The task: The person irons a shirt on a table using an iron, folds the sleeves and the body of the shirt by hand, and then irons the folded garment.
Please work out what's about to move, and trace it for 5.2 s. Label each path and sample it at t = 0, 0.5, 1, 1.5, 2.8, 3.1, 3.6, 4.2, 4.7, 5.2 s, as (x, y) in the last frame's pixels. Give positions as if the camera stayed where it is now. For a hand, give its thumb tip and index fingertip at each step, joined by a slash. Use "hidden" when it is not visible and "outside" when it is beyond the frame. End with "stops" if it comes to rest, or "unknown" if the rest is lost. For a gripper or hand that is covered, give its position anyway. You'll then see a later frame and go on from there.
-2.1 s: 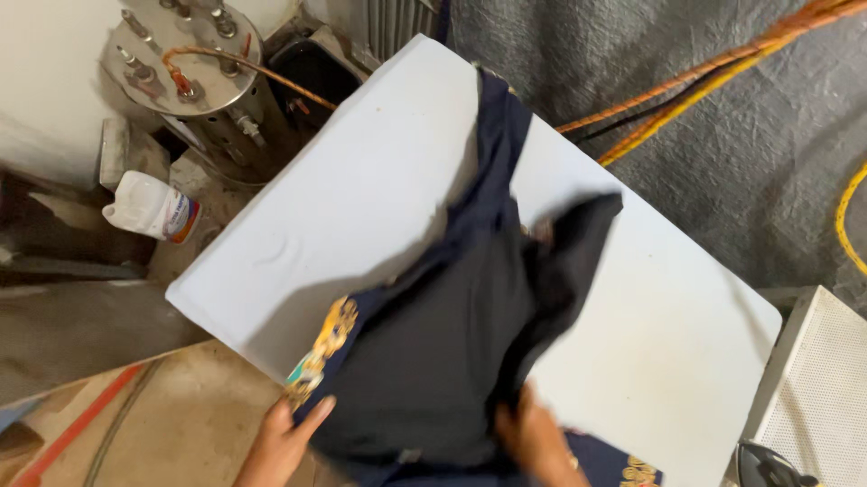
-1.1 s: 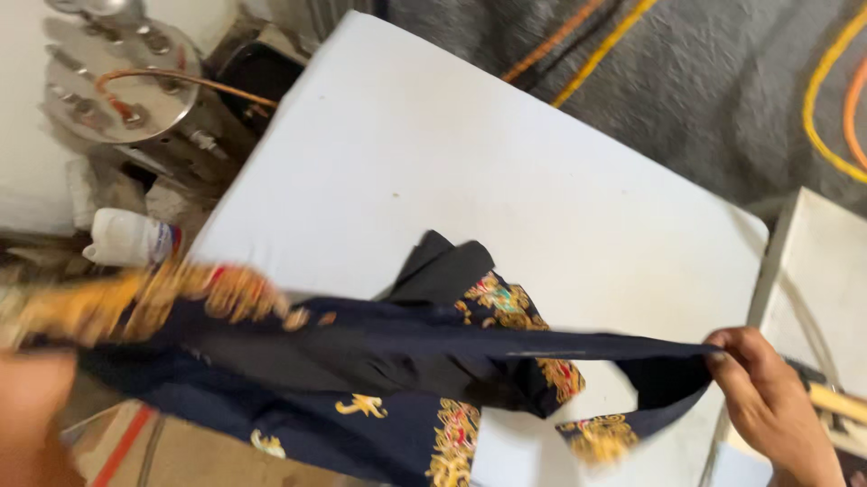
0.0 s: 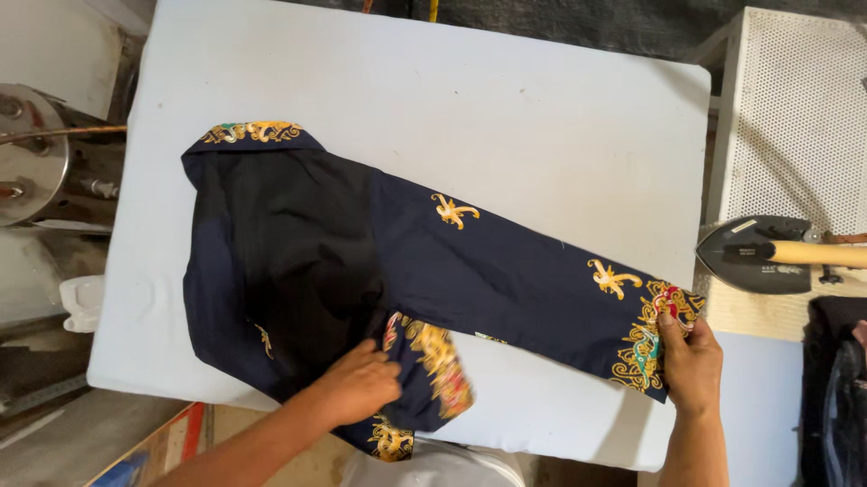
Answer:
navy and black shirt with gold patterns: (345, 271) (350, 274) (353, 272) (356, 274) (336, 262) (333, 274) (327, 270) (343, 266) (344, 265) (353, 264)
steam iron with wooden handle: (765, 253) (765, 253) (765, 253) (763, 273) (482, 254) (603, 319) (450, 275) (481, 303) (617, 334) (459, 290)
left hand: (387, 398)/(386, 398) (479, 308)/(485, 270) (540, 334)/(551, 287) (519, 307)/(523, 262) (349, 241)/(339, 215) (416, 351)/(425, 331) (381, 340)/(389, 314) (382, 331)/(390, 305) (378, 329)/(386, 304) (378, 335)/(382, 304)
right hand: (664, 318)/(661, 316) (672, 327)/(679, 332) (629, 334)/(665, 303) (761, 292)/(782, 268) (476, 232)/(487, 218) (604, 290)/(629, 296) (451, 267)/(454, 251) (470, 287)/(479, 277) (624, 298)/(649, 303) (458, 272)/(465, 264)

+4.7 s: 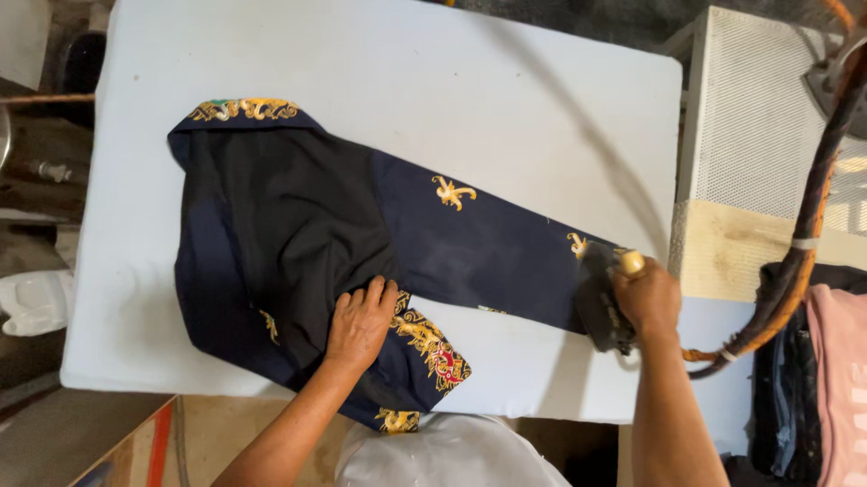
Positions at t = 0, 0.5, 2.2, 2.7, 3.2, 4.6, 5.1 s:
navy and black shirt with gold patterns: (345, 243) (354, 243) (358, 246) (313, 274) (308, 260) (412, 297) (510, 430)
steam iron with wooden handle: (610, 298) (467, 262) (736, 252) (715, 245) (721, 235) stops
left hand: (382, 306)/(389, 281) (382, 312)/(385, 281) (478, 330)/(476, 301) (333, 287)/(322, 266) (177, 226)/(169, 235) (187, 257)/(181, 228) outside/(461, 480)
right hand: (612, 267)/(634, 270) (457, 248)/(463, 240) (730, 227)/(761, 237) (692, 235)/(710, 226) (329, 177)/(343, 157) unknown

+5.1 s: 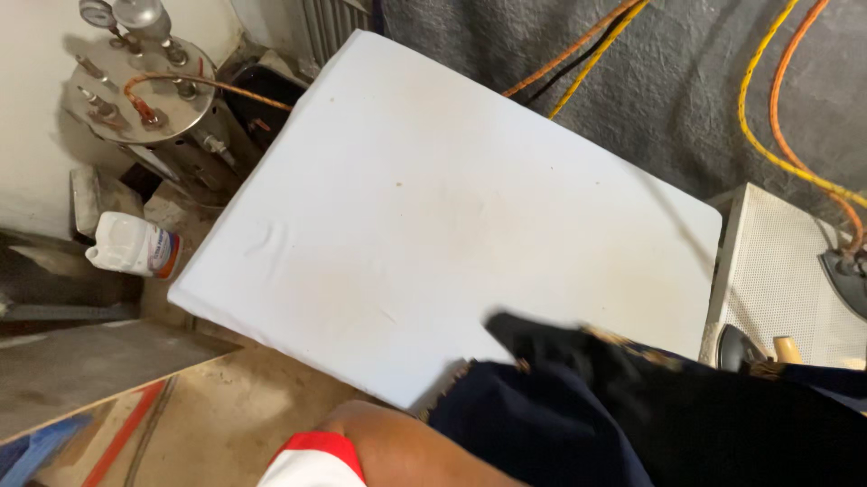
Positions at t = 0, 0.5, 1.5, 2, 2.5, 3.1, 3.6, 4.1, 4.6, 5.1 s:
navy and black shirt with gold patterns: (664, 413) (623, 240) (480, 232) (467, 274) (503, 255) (503, 237) (498, 231) (499, 230) (499, 251) (483, 268)
left hand: (605, 470)/(602, 452) (394, 270)/(401, 281) (305, 334)/(292, 330) (280, 348)/(261, 344) (511, 146)/(515, 137) (516, 124)/(507, 123) (470, 115)/(469, 88) (393, 111)/(375, 106) (333, 248)/(300, 247) (322, 346)/(294, 336)

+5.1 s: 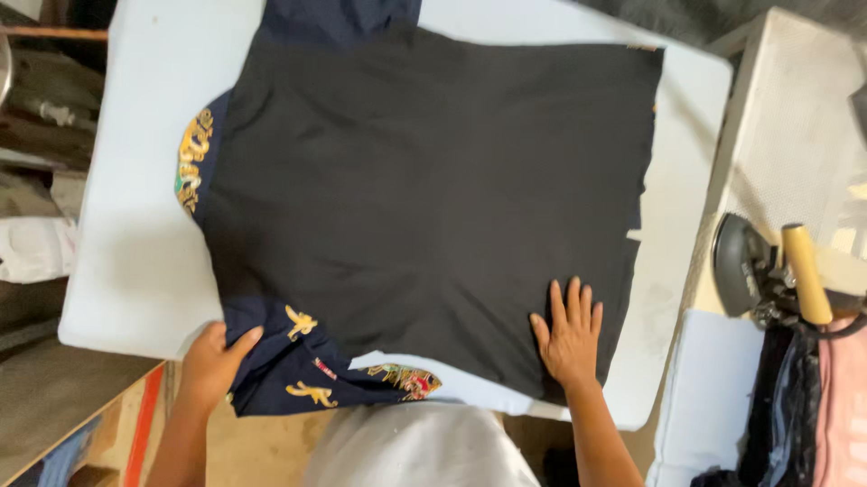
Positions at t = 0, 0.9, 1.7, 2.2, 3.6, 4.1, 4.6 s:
navy and black shirt with gold patterns: (427, 196) (424, 181) (441, 171) (443, 162) (392, 173) (357, 208) (356, 189)
left hand: (265, 323)/(237, 317) (211, 241)/(221, 219) (248, 252)/(225, 245) (240, 264)/(229, 255) (245, 308)/(236, 304) (242, 309)/(234, 282) (220, 268)/(223, 266)
right hand: (532, 315)/(556, 281) (619, 309)/(619, 291) (620, 260)/(629, 261) (628, 267)/(647, 262) (262, 212)/(237, 203) (258, 154)/(255, 151) (270, 125)/(259, 113)

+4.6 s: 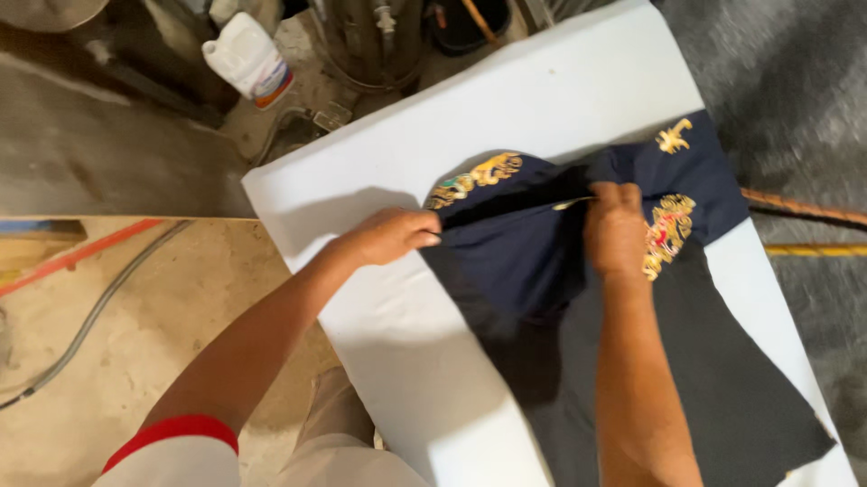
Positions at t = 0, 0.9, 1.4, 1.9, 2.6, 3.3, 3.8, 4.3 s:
navy and black shirt with gold patterns: (616, 318) (636, 321) (637, 307) (630, 296) (619, 299) stops
left hand: (439, 244)/(435, 239) (426, 245)/(412, 225) (441, 191)/(431, 189) (415, 188)/(406, 181) (402, 184)/(391, 180) (402, 185)/(379, 194) (404, 189)/(388, 193) (404, 186)/(392, 182)
right hand: (593, 201)/(596, 186) (475, 338)/(498, 299) (659, 468)/(679, 466) outside outside outside outside outside

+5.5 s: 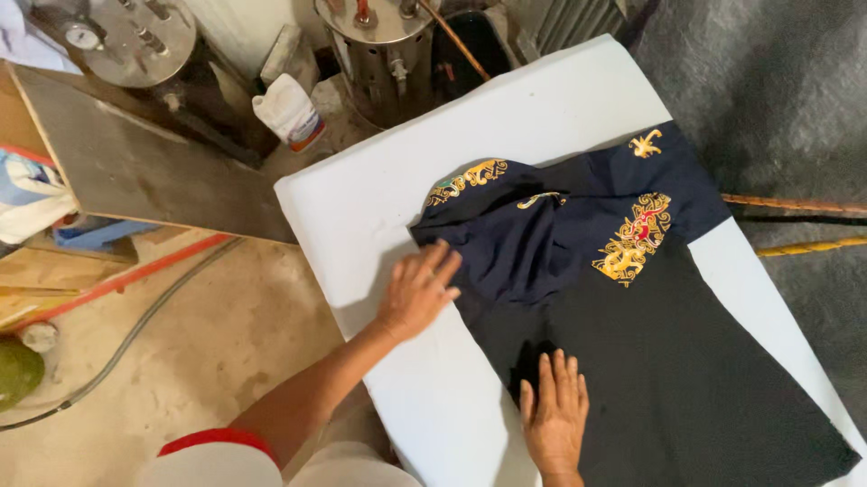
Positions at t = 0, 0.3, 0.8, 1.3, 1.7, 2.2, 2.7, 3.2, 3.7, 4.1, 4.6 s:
navy and black shirt with gold patterns: (630, 325) (637, 317) (623, 296) (610, 287) (605, 268) (617, 290) (610, 292) (631, 289) (617, 288) (613, 288) (626, 290)
left hand: (459, 294)/(455, 253) (436, 226)/(420, 218) (436, 212)/(408, 211) (435, 214)/(404, 211) (434, 210)/(399, 210) (438, 203)/(401, 199) (436, 198)/(401, 195) (435, 198)/(402, 195) (434, 199)/(406, 196) (429, 198)/(401, 193) (522, 289)/(541, 247)
right hand: (525, 380)/(547, 354) (491, 331)/(514, 300) (566, 243)/(573, 258) (620, 237)/(637, 255) (789, 159)/(791, 174) (784, 450)/(794, 468) (637, 442)/(638, 444) (775, 421)/(758, 420) (661, 463)/(650, 464) (653, 462)/(654, 471) (615, 291)/(621, 290)

